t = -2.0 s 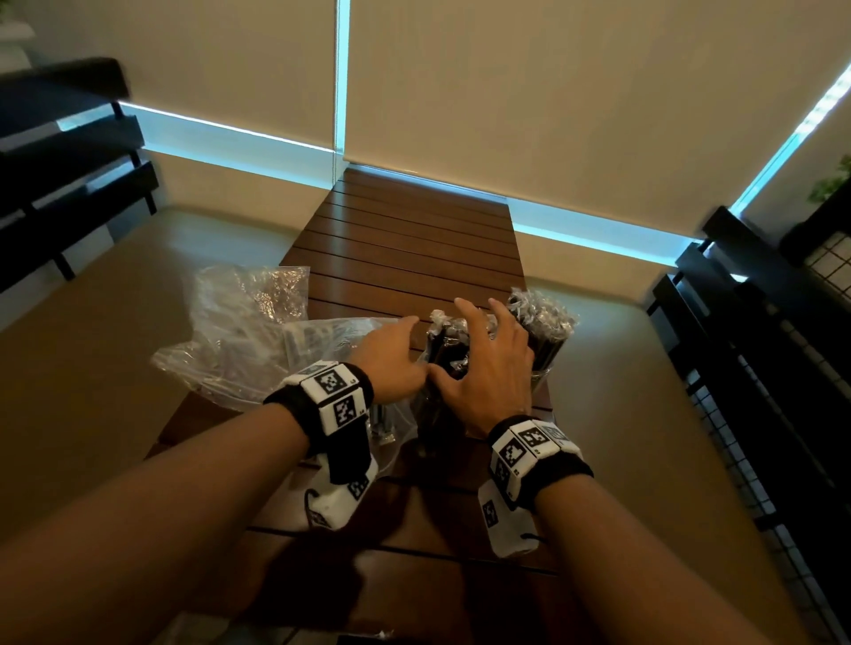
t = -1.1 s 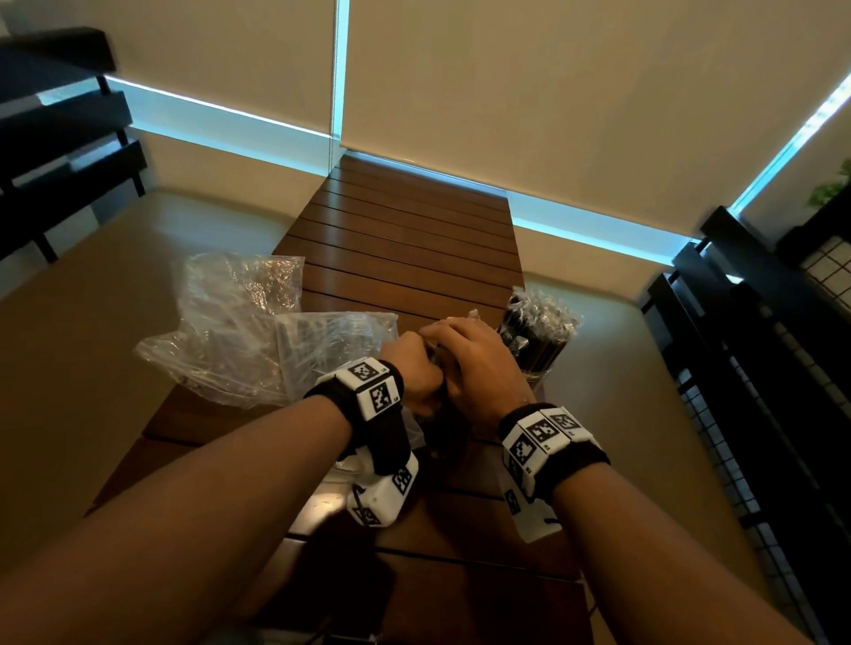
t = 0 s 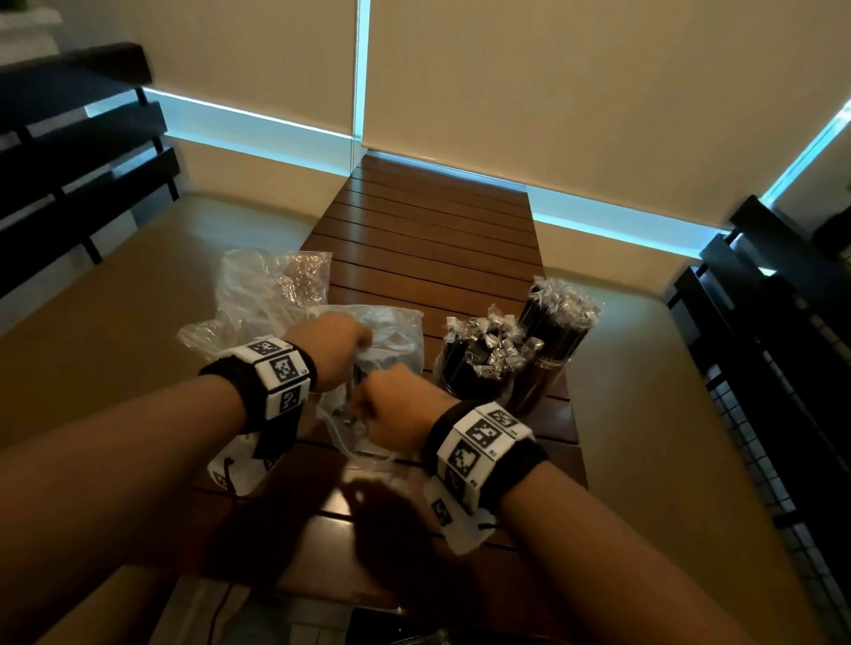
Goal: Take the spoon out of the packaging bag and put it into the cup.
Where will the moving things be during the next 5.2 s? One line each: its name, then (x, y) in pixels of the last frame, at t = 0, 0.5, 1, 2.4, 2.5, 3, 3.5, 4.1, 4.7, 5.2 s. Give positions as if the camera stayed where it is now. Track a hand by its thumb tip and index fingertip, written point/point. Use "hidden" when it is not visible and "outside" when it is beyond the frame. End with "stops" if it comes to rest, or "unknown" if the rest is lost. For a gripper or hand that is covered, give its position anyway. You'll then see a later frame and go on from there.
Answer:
clear plastic packaging bag: (376, 362) (375, 362) (367, 358) (367, 394) stops
bunch of wrapped black spoons: hidden hidden hidden (383, 246) (383, 257) (451, 278) (467, 305) hidden hidden hidden
left hand: (347, 354)/(365, 349) (354, 346)/(379, 347) (351, 343)/(376, 339) (441, 201)/(413, 228) (434, 195)/(407, 222) (499, 240)/(471, 262) (514, 297)/(484, 310) (500, 307)/(523, 249) (461, 304)/(456, 271) (431, 351)/(438, 357)
right hand: (366, 411)/(368, 425) (357, 384)/(358, 388) (350, 384)/(352, 377) (390, 339)/(438, 295) (423, 354)/(483, 295) (438, 368)/(491, 315) (446, 364)/(493, 310) (438, 362)/(481, 315) (438, 363)/(494, 293) (436, 360)/(459, 306)

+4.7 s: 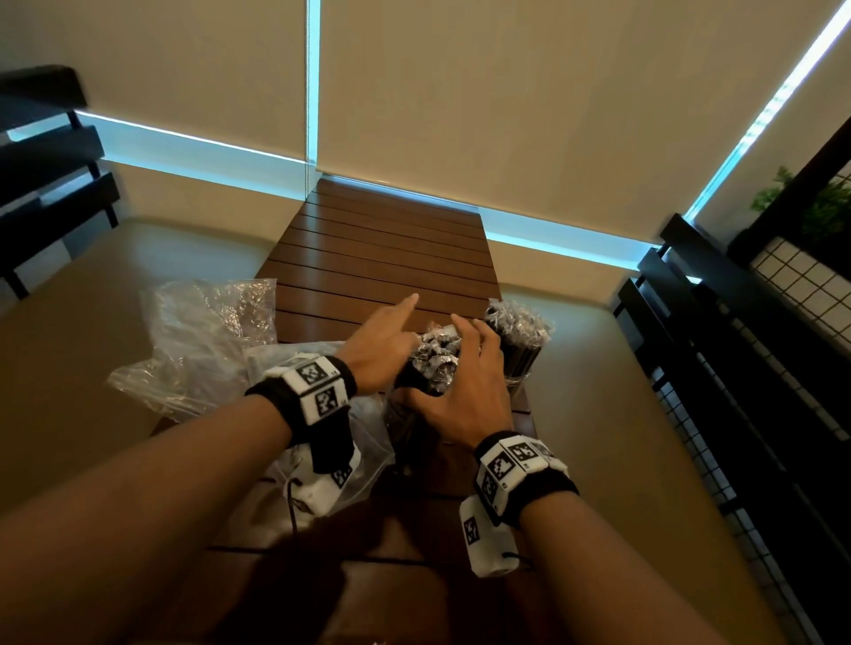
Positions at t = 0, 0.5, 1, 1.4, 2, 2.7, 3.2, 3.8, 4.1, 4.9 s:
clear plastic packaging bag: (339, 432) (339, 432) (339, 432) (312, 415) (318, 399) (333, 391) (343, 421) (342, 463) stops
bunch of wrapped black spoons: hidden hidden hidden hidden hidden hidden (366, 410) (388, 314) (349, 291) (397, 291)
left hand: (421, 331)/(415, 298) (394, 378)/(402, 382) (403, 399)/(390, 365) (315, 386)/(330, 377) (291, 394)/(319, 392) (306, 380)/(329, 384) (319, 364)/(324, 371) (405, 373)/(414, 351) (399, 263)/(384, 286) (430, 255)/(428, 276)
right hand: (402, 389)/(452, 318) (399, 386)/(419, 332) (398, 385)/(430, 326) (320, 433)/(335, 443) (325, 455)/(317, 419) (337, 425)/(337, 436) (379, 448)/(388, 425) (415, 378)/(416, 351) (334, 372)/(363, 328) (397, 385)/(441, 325)

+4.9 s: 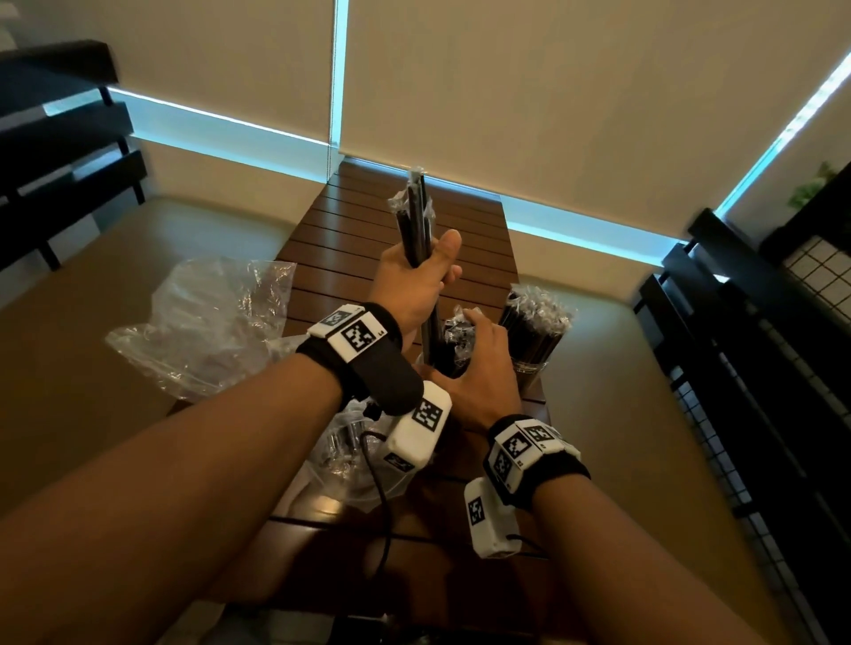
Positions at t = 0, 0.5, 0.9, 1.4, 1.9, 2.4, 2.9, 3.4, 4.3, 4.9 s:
clear plastic packaging bag: (346, 446) (346, 446) (346, 446) (346, 446) (346, 446) (346, 446) (346, 395) (339, 392) (329, 382) (323, 381)
bunch of wrapped black spoons: (422, 269) (457, 299) (464, 314) hidden hidden hidden hidden hidden hidden hidden
bunch of wrapped black spoons: hidden hidden hidden hidden hidden hidden hidden hidden (374, 361) (353, 259)
left hand: (457, 232)/(453, 254) (488, 279)/(474, 302) (494, 316)/(477, 251) (436, 368)/(461, 307) (422, 367)/(422, 366) (404, 417)/(398, 367) (321, 389)/(356, 380) (313, 393)/(350, 385) (302, 364)/(320, 356) (391, 259)/(396, 262)
right hand: (417, 364)/(462, 307) (424, 363)/(456, 312) (430, 368)/(462, 317) (431, 371)/(461, 309) (426, 335)/(419, 315) (414, 343)/(421, 323) (327, 423)/(333, 417) (325, 425)/(325, 422) (395, 366)/(409, 364) (367, 324)/(390, 339)

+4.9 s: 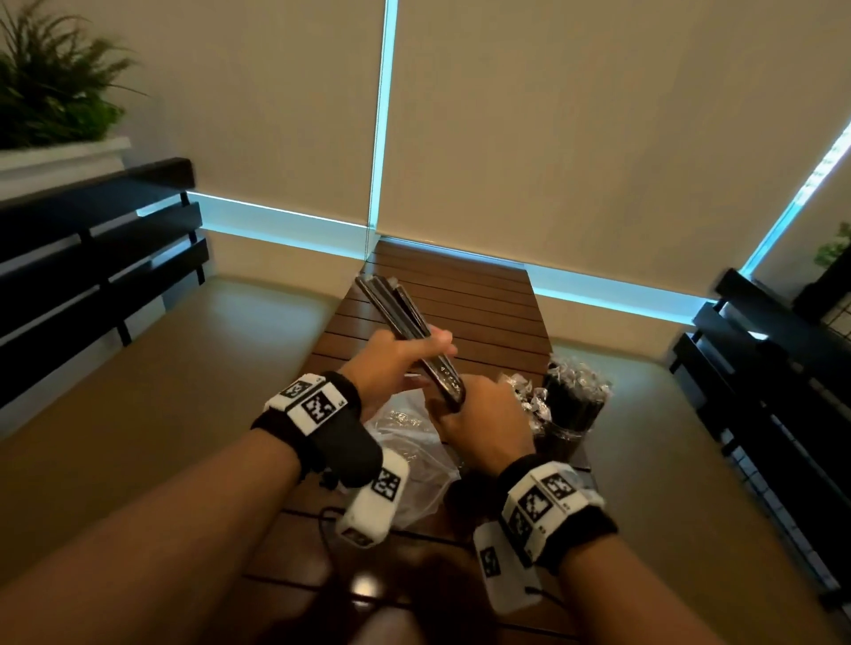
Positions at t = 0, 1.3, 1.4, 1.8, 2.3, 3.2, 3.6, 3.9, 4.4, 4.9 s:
clear plastic packaging bag: (406, 446) (406, 446) (406, 446) (406, 446) (406, 446) (406, 446) (406, 446) (376, 452) (382, 437) (377, 432)
bunch of wrapped black spoons: (415, 340) (475, 338) (477, 341) (473, 340) (498, 374) hidden hidden hidden hidden hidden
left hand: (450, 341)/(452, 342) (518, 321)/(488, 334) (520, 327)/(490, 341) (510, 327)/(487, 342) (530, 386)/(508, 394) (519, 423)/(505, 373) (427, 475)/(424, 413) (365, 437)/(390, 418) (375, 414)/(406, 406) (368, 415)/(398, 403)
right hand: (426, 398)/(447, 411) (470, 428)/(510, 382) (470, 427)/(506, 384) (477, 426)/(509, 386) (471, 431)/(510, 381) (472, 425)/(507, 375) (462, 409)/(474, 377) (398, 449)/(408, 452) (348, 471)/(367, 467) (371, 473)/(379, 469)

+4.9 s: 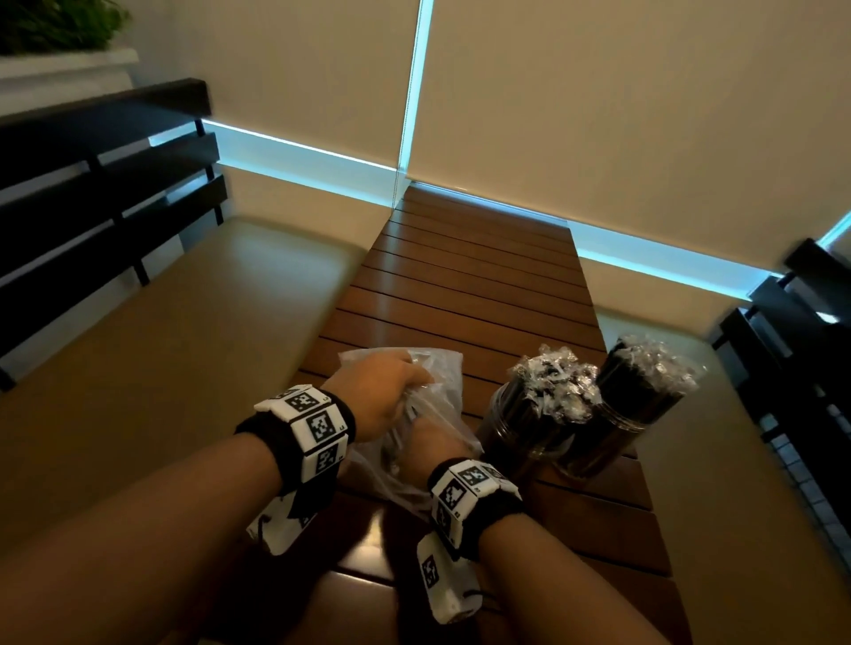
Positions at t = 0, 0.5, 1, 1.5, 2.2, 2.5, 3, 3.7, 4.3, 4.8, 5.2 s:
clear plastic packaging bag: (419, 415) (424, 415) (383, 393) stops
bunch of wrapped black spoons: hidden (545, 373) (457, 290) (488, 300) (501, 303) (505, 302) (519, 325) (539, 334) (551, 357) (544, 373) hidden
left hand: (404, 389)/(438, 377) (427, 410)/(436, 375) (500, 239)/(497, 274) (545, 269)/(518, 291) (544, 265)/(524, 286) (550, 271)/(532, 293) (563, 303)/(545, 323) (585, 332)/(562, 318) (588, 328)/(584, 327) (576, 354)/(561, 351) (548, 380)/(545, 350)
right hand: (402, 451)/(411, 446) (579, 395)/(594, 383) (445, 374)/(469, 345) (505, 417)/(530, 349) (503, 413)/(534, 350) (495, 405)/(530, 352) (498, 410)/(534, 354) (497, 416)/(538, 360) (496, 416)/(543, 357) (498, 411)/(542, 365) (507, 414)/(544, 359)

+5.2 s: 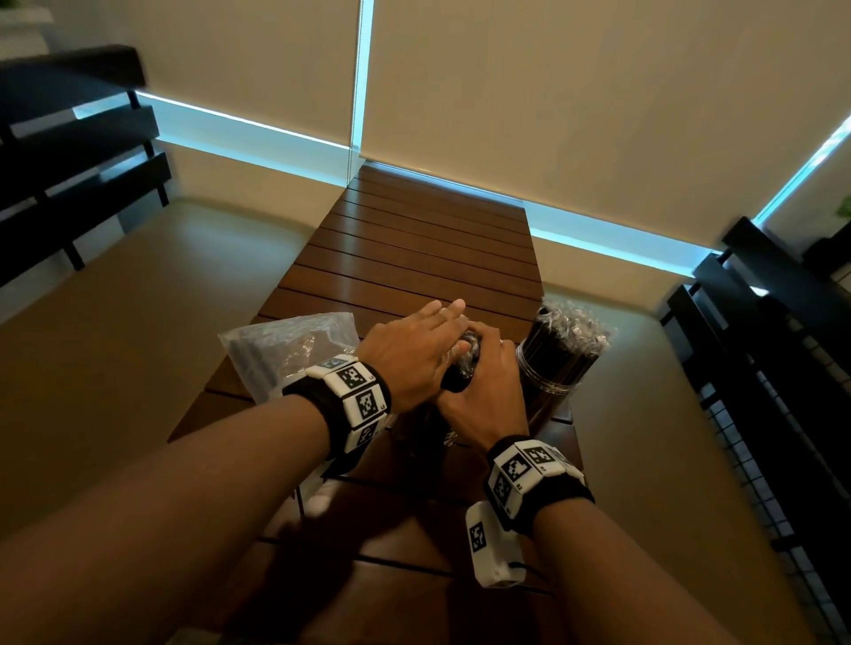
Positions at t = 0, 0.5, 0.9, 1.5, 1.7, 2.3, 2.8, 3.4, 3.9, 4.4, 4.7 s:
clear plastic packaging bag: (290, 356) (290, 356) (290, 356) (311, 395) (295, 405) (325, 403) (331, 404) (355, 419) stops
bunch of wrapped black spoons: hidden hidden hidden hidden hidden hidden (356, 393) (368, 252) (406, 291) (454, 309) (464, 304)
left hand: (464, 343)/(467, 316) (462, 353)/(463, 305) (415, 384)/(426, 354) (343, 447)/(362, 366) (318, 373)/(342, 352) (336, 369)/(356, 360) (319, 364)/(324, 364) (405, 255)/(408, 282) (438, 305)/(426, 306) (472, 339)/(466, 328) (475, 333)/(467, 330)
right hand: (427, 379)/(464, 324) (433, 377)/(469, 326) (435, 323)/(435, 302) (426, 329)/(440, 305) (352, 391)/(365, 397) (295, 442)/(312, 412) (365, 399)/(378, 402) (387, 308)/(408, 315) (401, 397)/(444, 320) (422, 373)/(461, 319) (421, 372)/(458, 321)

